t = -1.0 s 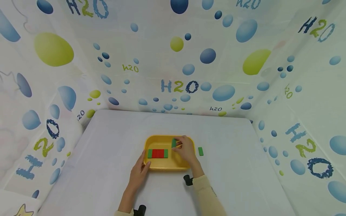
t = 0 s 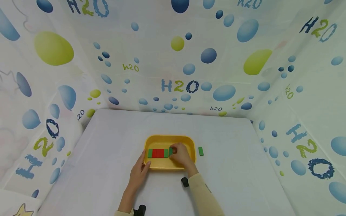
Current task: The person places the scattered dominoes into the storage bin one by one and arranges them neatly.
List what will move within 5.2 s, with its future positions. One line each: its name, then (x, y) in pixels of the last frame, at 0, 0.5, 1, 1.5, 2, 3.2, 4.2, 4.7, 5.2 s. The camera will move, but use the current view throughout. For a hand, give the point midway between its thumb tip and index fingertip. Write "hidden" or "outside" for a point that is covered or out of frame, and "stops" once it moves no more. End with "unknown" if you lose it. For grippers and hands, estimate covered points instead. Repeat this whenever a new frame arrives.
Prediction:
right hand: (166, 152) (165, 154) (165, 154) (165, 154) (165, 155) (179, 138) (200, 145) (198, 149) (197, 150)

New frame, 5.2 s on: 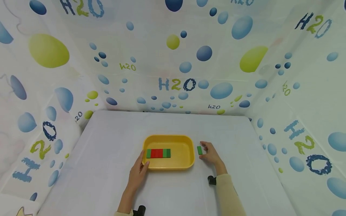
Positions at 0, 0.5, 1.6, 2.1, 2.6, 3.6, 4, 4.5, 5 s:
light green domino: (200, 151) (200, 151) (199, 151) (201, 151) (204, 149) (199, 136) (188, 138) (178, 144) (175, 149)
right hand: (196, 149) (195, 150) (194, 151) (195, 151) (199, 149) (193, 136) (182, 138) (173, 144) (170, 150)

